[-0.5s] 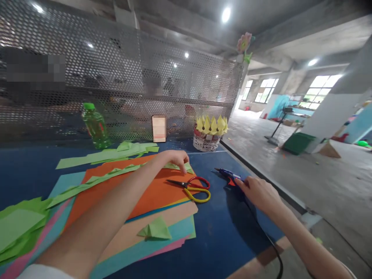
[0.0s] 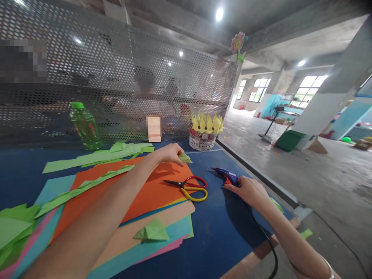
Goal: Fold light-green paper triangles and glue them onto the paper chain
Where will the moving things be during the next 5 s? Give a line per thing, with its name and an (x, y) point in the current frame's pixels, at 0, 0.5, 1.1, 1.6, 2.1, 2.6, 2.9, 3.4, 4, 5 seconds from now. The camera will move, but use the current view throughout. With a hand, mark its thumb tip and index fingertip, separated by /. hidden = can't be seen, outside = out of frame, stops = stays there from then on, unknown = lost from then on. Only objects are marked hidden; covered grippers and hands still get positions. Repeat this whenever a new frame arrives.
light-green paper chain: (119, 172) (102, 178) (96, 178) (106, 168) (105, 167) (110, 166) (110, 166) (110, 165) (111, 164) (106, 162)
blue hot glue gun: (230, 177) (235, 173) (215, 156) (216, 166) stops
left hand: (187, 161)/(186, 159) (184, 162)/(185, 161) (183, 161)/(181, 162) (181, 169)/(183, 160) (180, 169)/(182, 162) (184, 163)/(185, 160) (184, 162)/(184, 162) (185, 160)/(185, 160) (184, 160)/(185, 161) (181, 154)/(183, 156)
right hand: (226, 183)/(237, 190) (227, 183)/(228, 187) (206, 162)/(209, 167) (207, 173)/(205, 176) (207, 174)/(204, 176) (207, 175)/(205, 176) (208, 174)/(206, 174) (208, 174)/(210, 179) (208, 174)/(209, 178) (209, 173)/(209, 175)

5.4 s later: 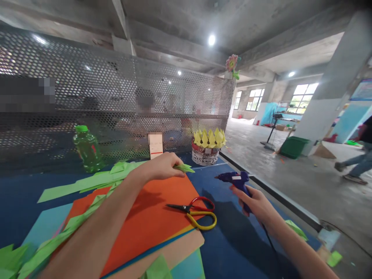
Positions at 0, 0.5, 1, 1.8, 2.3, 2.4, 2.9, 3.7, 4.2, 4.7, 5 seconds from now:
folded light-green paper triangle: (158, 269) (158, 269) (158, 269) (183, 203) (197, 174) (198, 175) (200, 175) stops
blue hot glue gun: (237, 181) (242, 191) (247, 196) stops
left hand: (184, 176)/(181, 178) (186, 177)/(178, 177) (184, 179)/(182, 176) (184, 180)/(183, 174) (187, 182)/(185, 178) (188, 183)/(185, 178) (189, 185)/(185, 182) (194, 183)/(187, 182) stops
right hand: (232, 188)/(234, 196) (239, 196)/(245, 206) (197, 246)/(197, 252) (191, 206)/(188, 205) (206, 176)/(202, 177) (207, 176)/(202, 177) (207, 176)/(203, 175) (207, 177)/(204, 177) stops

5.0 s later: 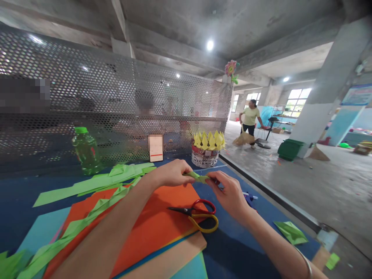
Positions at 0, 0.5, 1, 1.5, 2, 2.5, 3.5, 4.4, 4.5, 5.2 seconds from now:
folded light-green paper triangle: (203, 178) (205, 178) (210, 181) (211, 181) (211, 184) (210, 187) (199, 183) (197, 187) stops
light-green paper chain: (102, 205) (102, 206) (107, 207) (110, 207) (110, 208) (109, 209) (107, 208) (122, 209) stops
left hand: (196, 183)/(189, 185) (197, 180)/(192, 179) (201, 185)/(195, 184) (200, 183)/(196, 179) (200, 187)/(196, 184) (201, 188)/(196, 185) (191, 185)/(190, 180) (195, 186)/(193, 179) (197, 203)/(194, 198) outside
right hand: (209, 180)/(206, 182) (207, 181)/(206, 180) (202, 184)/(205, 188) (203, 184)/(204, 185) (203, 186)/(203, 188) (202, 191)/(202, 193) (204, 185)/(209, 167) (205, 190)/(208, 195) (206, 192)/(205, 196) (196, 206)/(193, 202)

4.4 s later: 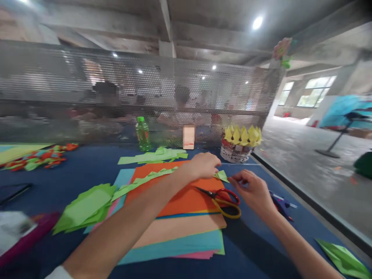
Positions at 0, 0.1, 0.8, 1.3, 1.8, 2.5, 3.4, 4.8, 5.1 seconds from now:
light-green paper square: (87, 206) (87, 206) (94, 203) (91, 202) (85, 195) (178, 226) (175, 223) (180, 224) (180, 225)
left hand: (220, 174)/(219, 168) (221, 188)/(218, 183) (98, 218)/(98, 209) (86, 222)/(84, 214) (75, 200)/(68, 196) (169, 239)/(174, 235) (168, 238)/(175, 244) (172, 240)/(173, 246) (172, 240)/(170, 248)
right hand: (231, 179)/(233, 185) (230, 180)/(230, 184) (219, 190)/(217, 187) (211, 202)/(207, 198) (196, 227)/(199, 236) (189, 238)/(179, 228) (192, 237)/(190, 246) (192, 238)/(193, 244) (193, 241)/(193, 247)

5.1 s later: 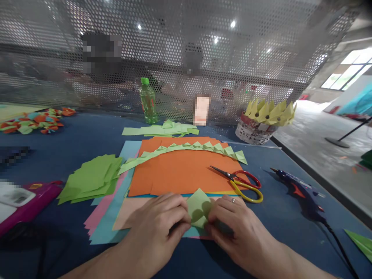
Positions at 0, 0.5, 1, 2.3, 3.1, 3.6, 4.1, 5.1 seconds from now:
light-green paper square: (199, 208) (198, 209) (198, 212) (195, 212) (196, 214) stops
left hand: (188, 219)/(187, 228) (188, 226)/(188, 232) (180, 217)/(185, 228) (177, 209)/(184, 207) unknown
right hand: (212, 222)/(213, 230) (205, 228)/(209, 229) (215, 224)/(212, 233) (207, 209)/(210, 216) (207, 207)/(210, 215) (207, 207)/(211, 216) (211, 203)/(210, 202) (217, 222)/(210, 200)

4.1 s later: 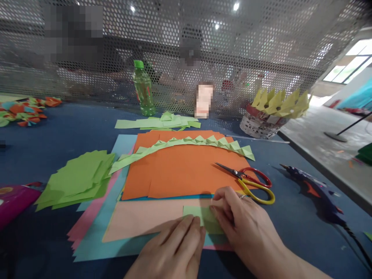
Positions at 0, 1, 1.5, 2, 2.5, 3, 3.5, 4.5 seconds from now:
light-green paper square: (203, 219) (202, 220) (203, 218) (202, 219) (202, 220) (203, 220) (203, 219) (202, 234)
right hand: (218, 205)/(217, 205) (224, 226)/(216, 202) (204, 226)/(208, 197) (220, 226)/(211, 196) (220, 230)/(212, 199) (225, 229)/(212, 200) (214, 217)/(202, 206) (206, 218)/(202, 225)

